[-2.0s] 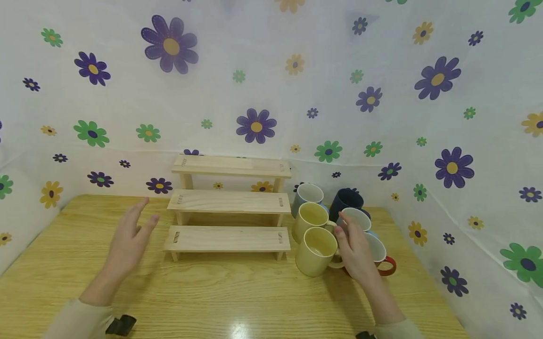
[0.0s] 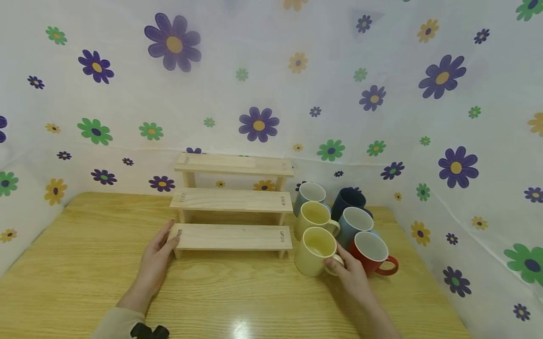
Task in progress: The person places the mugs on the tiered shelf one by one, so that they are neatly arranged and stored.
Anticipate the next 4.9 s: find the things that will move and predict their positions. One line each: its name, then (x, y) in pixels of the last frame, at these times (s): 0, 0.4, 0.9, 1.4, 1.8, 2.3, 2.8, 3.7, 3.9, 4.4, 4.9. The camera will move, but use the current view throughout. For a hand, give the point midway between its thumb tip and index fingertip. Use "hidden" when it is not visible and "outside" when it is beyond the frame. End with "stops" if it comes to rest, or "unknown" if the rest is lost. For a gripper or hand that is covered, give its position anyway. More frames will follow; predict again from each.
yellow mug: (316, 250) (315, 251) (312, 253) (311, 240) (297, 227) (271, 206) (249, 184) (217, 151) (211, 148) (201, 142) (204, 143)
right hand: (329, 246) (332, 246) (332, 245) (331, 232) (319, 218) (294, 195) (271, 172) (234, 137) (227, 133) (217, 126) (223, 129)

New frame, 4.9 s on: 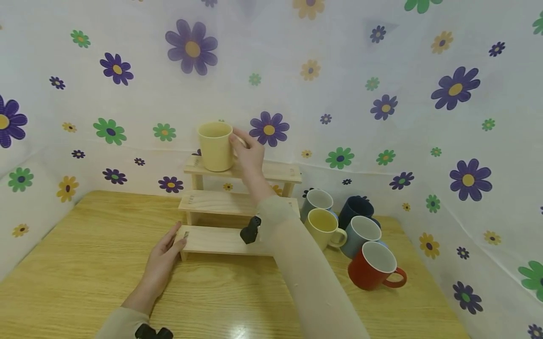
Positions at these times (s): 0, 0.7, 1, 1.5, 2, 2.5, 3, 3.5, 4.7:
right hand: (234, 133) (238, 136) (237, 138) (250, 143) (269, 166) (290, 189) (309, 213) (334, 231) (383, 258)

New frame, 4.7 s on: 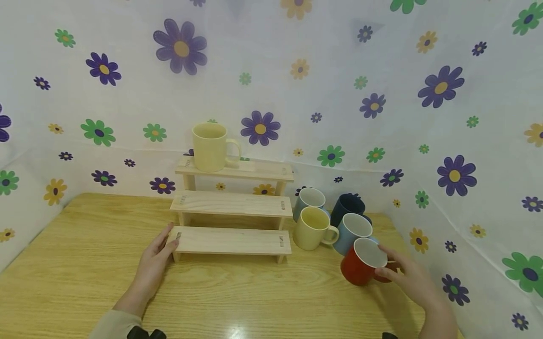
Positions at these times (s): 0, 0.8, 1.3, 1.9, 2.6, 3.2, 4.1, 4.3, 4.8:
red mug: (364, 262) (364, 261) (364, 261) (364, 260) (359, 259) (356, 231) (303, 191) (290, 180) (270, 161)
right hand: (374, 254) (377, 255) (379, 255) (379, 252) (374, 246) (372, 218) (318, 175) (307, 165) (283, 146)

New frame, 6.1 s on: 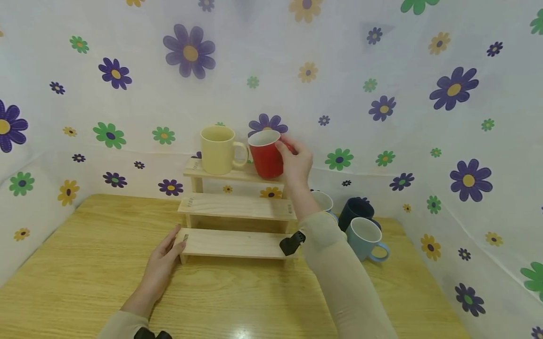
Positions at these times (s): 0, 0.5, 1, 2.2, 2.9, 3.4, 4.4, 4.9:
right hand: (280, 139) (290, 143) (294, 145) (307, 170) (328, 210) (332, 219) stops

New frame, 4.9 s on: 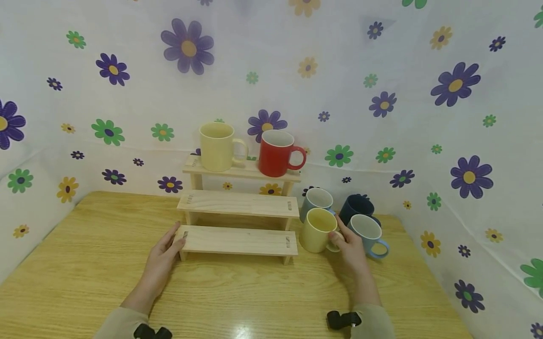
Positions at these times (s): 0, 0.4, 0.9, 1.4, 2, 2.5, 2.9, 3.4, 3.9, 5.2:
yellow mug: (318, 230) (317, 231) (322, 221) (327, 210) (313, 208) (267, 197) (234, 191) (214, 187) stops
right hand: (332, 220) (335, 219) (341, 212) (350, 204) (337, 200) (290, 186) (254, 177) (230, 172) (225, 170) (235, 177)

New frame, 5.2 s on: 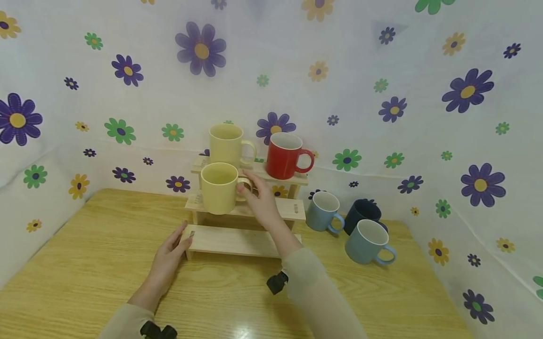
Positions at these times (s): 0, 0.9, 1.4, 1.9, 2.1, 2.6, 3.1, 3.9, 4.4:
right hand: (243, 178) (292, 208) (313, 216) (346, 220) (363, 221) (371, 228) (374, 232) (373, 233) (361, 225)

